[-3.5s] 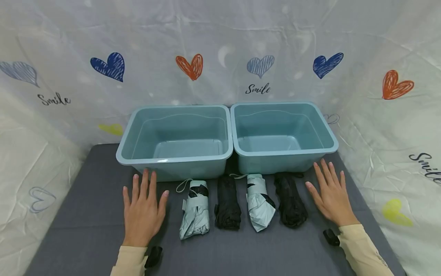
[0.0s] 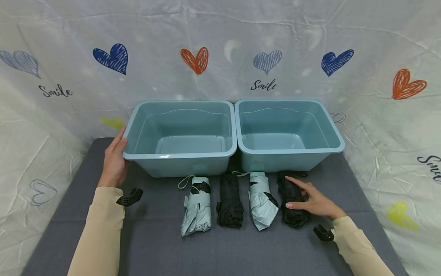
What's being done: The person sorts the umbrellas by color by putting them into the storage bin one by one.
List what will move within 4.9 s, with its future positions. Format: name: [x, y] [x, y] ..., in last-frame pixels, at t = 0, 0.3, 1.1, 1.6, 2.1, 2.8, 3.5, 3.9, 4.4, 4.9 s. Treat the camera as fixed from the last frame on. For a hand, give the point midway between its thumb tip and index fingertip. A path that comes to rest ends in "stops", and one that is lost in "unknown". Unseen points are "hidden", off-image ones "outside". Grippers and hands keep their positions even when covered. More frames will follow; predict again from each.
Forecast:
black folded umbrella: [293, 200] [291, 200] [296, 199] [296, 197] [294, 183] [272, 132] [260, 131] [254, 130] stops
right hand: [272, 188] [268, 189] [274, 189] [278, 189] [277, 179] [252, 127] unknown

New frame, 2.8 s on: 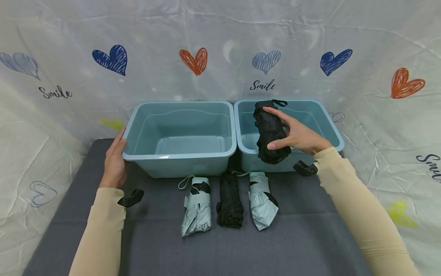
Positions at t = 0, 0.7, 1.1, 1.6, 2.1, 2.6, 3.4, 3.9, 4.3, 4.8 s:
black folded umbrella: [271, 132] [260, 131] [253, 130] [253, 133] [252, 133] [251, 132] [249, 134] [250, 139] stops

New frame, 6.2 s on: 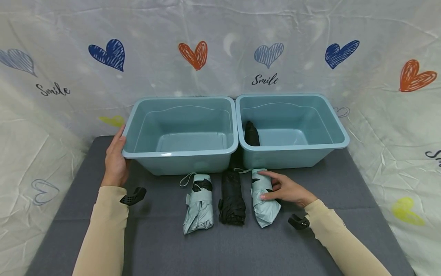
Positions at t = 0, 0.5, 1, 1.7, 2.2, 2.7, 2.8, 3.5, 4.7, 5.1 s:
light blue folded umbrella: [265, 199] [260, 199] [264, 200] [250, 206] [228, 191] [189, 152] [182, 146] [164, 129] [148, 132] [148, 135]
right hand: [246, 182] [239, 183] [243, 184] [230, 189] [207, 174] [170, 134] [165, 128] [152, 114] [134, 123] [135, 126]

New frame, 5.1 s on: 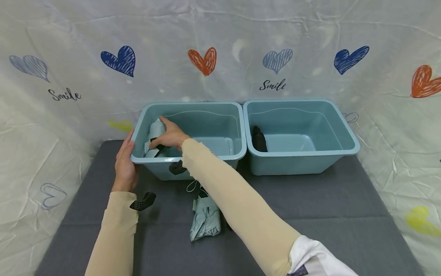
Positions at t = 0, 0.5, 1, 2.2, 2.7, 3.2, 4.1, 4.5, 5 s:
light blue folded umbrella: [156, 140] [169, 147] stops
black folded umbrella: [241, 208] [241, 208] [241, 208] [241, 208] [241, 208] [242, 206] [238, 206] [246, 206] [264, 188]
right hand: [144, 130] [143, 130] [151, 123] [219, 168] [228, 186] [223, 187] [214, 189] [221, 188] [237, 167]

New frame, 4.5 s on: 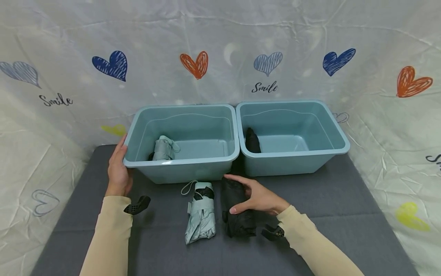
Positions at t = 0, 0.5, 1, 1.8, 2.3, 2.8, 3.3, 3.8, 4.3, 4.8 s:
black folded umbrella: [238, 207] [253, 188] [271, 137] [272, 131] [272, 132] [270, 135] [268, 137] [275, 144] stops
right hand: [215, 190] [230, 169] [248, 122] [251, 117] [251, 118] [248, 125] [247, 129] [247, 126] [246, 120] [242, 124]

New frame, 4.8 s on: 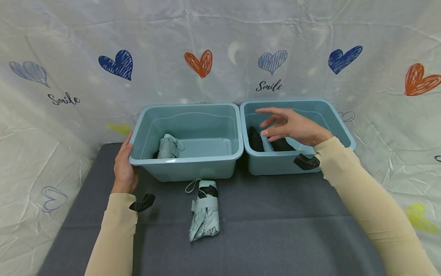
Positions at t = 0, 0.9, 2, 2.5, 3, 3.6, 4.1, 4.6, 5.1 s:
light blue folded umbrella: [205, 211] [205, 211] [204, 212] [201, 212] [201, 215] [192, 210] [174, 165] [167, 138] [171, 138]
right hand: [246, 122] [217, 180] [188, 197] [181, 201] [181, 203] [171, 195] [157, 150] [157, 123] [160, 124]

